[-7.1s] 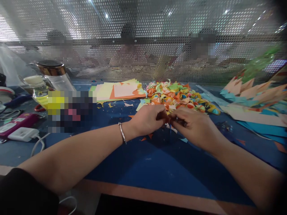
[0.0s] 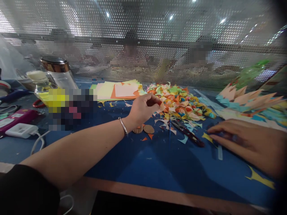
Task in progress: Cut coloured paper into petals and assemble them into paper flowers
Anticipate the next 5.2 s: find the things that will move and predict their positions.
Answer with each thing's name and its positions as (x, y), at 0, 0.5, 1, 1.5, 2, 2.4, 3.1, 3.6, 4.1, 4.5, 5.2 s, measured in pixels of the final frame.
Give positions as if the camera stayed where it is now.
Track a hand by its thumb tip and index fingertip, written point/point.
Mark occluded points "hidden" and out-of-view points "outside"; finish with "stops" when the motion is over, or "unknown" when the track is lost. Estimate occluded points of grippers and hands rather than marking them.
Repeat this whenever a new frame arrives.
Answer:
small peach paper petal piece: (161, 108) (155, 102) (160, 109) (163, 116) (157, 112) (155, 109) (160, 115) (160, 116) stops
left hand: (157, 107)/(159, 105) (153, 102)/(154, 100) (159, 109)/(158, 107) (158, 115)/(162, 116) (155, 112)/(155, 111) (153, 109)/(152, 107) (158, 115)/(157, 114) stops
right hand: (206, 133)/(203, 135) (157, 124)/(156, 127) (169, 126)/(168, 129) (172, 116)/(172, 120) (172, 118)/(175, 121) (172, 120)/(173, 123) (172, 129)/(173, 131) (173, 129)/(172, 130) (174, 128)/(173, 130) (174, 129)/(171, 131) (171, 133)/(175, 134)

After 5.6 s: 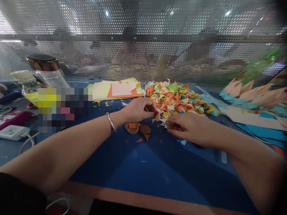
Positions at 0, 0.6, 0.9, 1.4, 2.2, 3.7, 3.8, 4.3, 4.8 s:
right hand: (170, 130)/(173, 133) (170, 130)/(169, 131) (172, 132)/(170, 132) (171, 130)/(171, 130) (171, 130)/(174, 132) (173, 130)/(171, 132) (172, 131)/(171, 131) (170, 118)/(172, 119) (170, 134)/(173, 134)

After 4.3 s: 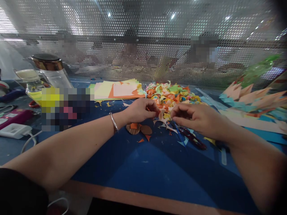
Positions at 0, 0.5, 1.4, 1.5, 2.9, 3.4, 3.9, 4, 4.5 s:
small peach paper petal piece: (161, 116) (161, 115) (161, 115) (161, 115) (164, 114) (163, 112) (163, 108) stops
right hand: (171, 119)/(173, 121) (171, 134)/(173, 135) (173, 132)/(178, 132) (174, 131)/(177, 132) (171, 111)/(171, 115) (173, 110)/(173, 115) (173, 110)/(173, 115) (172, 111)/(173, 116) (170, 112)/(171, 117)

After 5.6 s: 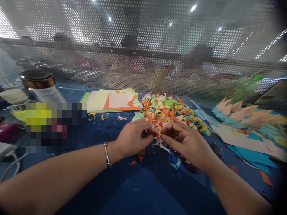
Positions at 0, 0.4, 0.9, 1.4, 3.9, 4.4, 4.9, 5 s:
brown petal-shaped template: (141, 152) hidden hidden hidden hidden (143, 145) (149, 145) (148, 146)

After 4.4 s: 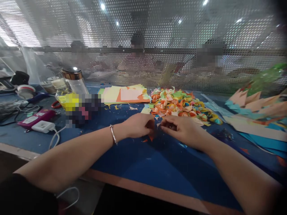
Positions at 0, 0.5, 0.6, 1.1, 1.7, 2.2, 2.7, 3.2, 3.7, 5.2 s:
peach paper sheet with scalloped cut edges: (131, 94) (131, 94) (131, 94) (134, 92) (162, 83) (157, 94) (156, 91) (165, 93) (160, 96) (155, 98)
brown petal-shaped template: (152, 128) (158, 128) (157, 129) (158, 130) (166, 113) (177, 104) (175, 105) (176, 105) hidden (169, 109)
left hand: (152, 132)/(152, 130) (134, 110)/(137, 108) (133, 107)/(135, 104) (130, 100)/(131, 97) (140, 87)/(148, 85) (145, 95)/(149, 99) (141, 92)/(144, 89) (161, 99)/(158, 101) (181, 114)/(176, 109) (171, 103)/(168, 108)
right hand: (160, 128)/(161, 130) (156, 131)/(161, 136) (155, 132)/(160, 137) (156, 132)/(160, 136) (163, 116)/(163, 119) (172, 107)/(171, 109) (170, 108)/(172, 112) (172, 106)/(173, 113) unknown

